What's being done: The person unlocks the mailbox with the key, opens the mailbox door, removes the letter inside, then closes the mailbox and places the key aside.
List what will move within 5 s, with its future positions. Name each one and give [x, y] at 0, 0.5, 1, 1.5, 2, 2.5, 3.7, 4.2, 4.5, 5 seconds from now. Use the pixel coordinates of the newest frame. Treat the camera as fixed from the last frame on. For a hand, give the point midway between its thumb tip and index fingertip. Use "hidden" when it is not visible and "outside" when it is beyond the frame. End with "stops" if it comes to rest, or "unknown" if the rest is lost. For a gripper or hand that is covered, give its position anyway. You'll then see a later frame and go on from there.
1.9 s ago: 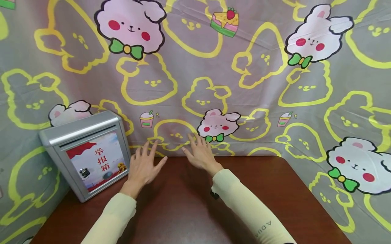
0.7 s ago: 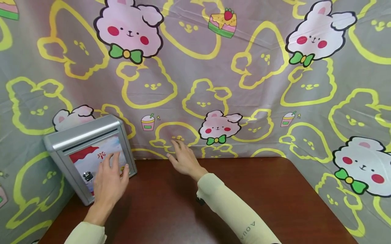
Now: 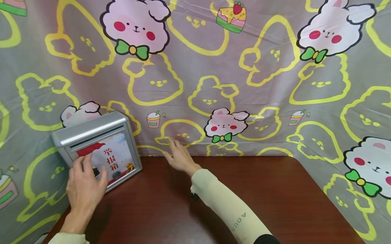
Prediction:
silver mailbox: [100, 155] [100, 155] [100, 155] [100, 155] [100, 155] [100, 155] [101, 154] [100, 150] [100, 144] [103, 133]
black-headed keys: [95, 172] [95, 172] [95, 172] [95, 172] [95, 172] [95, 172] [96, 171] [94, 168] [93, 163] [96, 152]
left hand: [96, 161] [83, 165] [69, 165] [68, 158] [67, 155] [68, 156] [69, 155] [67, 150] [67, 143] [70, 130]
right hand: [165, 145] [154, 146] [148, 145] [137, 145] [132, 144] [130, 143] [133, 142] [134, 138] [134, 133] [139, 123]

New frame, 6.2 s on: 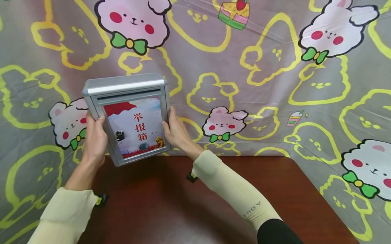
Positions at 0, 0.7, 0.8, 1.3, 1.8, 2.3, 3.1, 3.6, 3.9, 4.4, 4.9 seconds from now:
silver mailbox: [130, 120] [142, 116] [144, 116] [154, 116] [169, 115] [177, 115] [186, 116] [193, 116] [197, 118] [203, 121] [206, 125]
black-headed keys: [120, 136] [131, 132] [132, 132] [142, 132] [154, 130] [162, 129] [170, 130] [177, 130] [181, 131] [187, 134] [190, 138]
left hand: [98, 108] [113, 104] [115, 105] [126, 106] [140, 105] [147, 102] [157, 102] [165, 103] [171, 105] [175, 107] [179, 112]
right hand: [166, 113] [177, 112] [178, 112] [187, 113] [199, 113] [206, 114] [215, 115] [221, 116] [224, 119] [231, 120] [232, 125]

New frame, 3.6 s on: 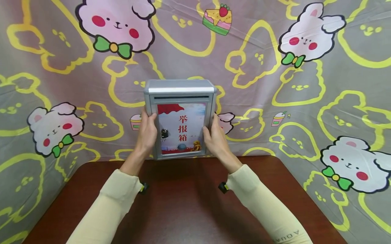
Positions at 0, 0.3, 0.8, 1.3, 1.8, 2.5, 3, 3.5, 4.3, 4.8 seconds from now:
silver mailbox: [180, 119] [185, 121] [190, 124] [194, 128] [196, 131] [198, 137] [200, 140] [200, 144] [201, 146] [202, 147]
black-headed keys: [164, 134] [169, 134] [175, 137] [179, 141] [181, 145] [185, 150] [187, 154] [188, 156] [189, 160] [191, 160]
left hand: [152, 106] [158, 109] [163, 110] [167, 115] [169, 119] [174, 126] [174, 129] [176, 132] [176, 137] [178, 139]
right hand: [208, 118] [212, 121] [218, 122] [219, 127] [221, 131] [224, 137] [224, 140] [225, 144] [225, 147] [226, 148]

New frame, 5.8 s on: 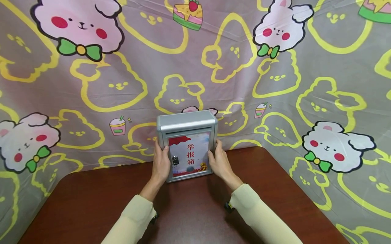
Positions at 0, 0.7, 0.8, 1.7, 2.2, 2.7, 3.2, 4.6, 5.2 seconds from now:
left hand: [162, 140] [162, 140] [162, 141] [162, 141] [159, 128] [165, 117] stops
right hand: [211, 145] [211, 145] [211, 145] [212, 144] [212, 144] [212, 147] [212, 151] [182, 164] [176, 164]

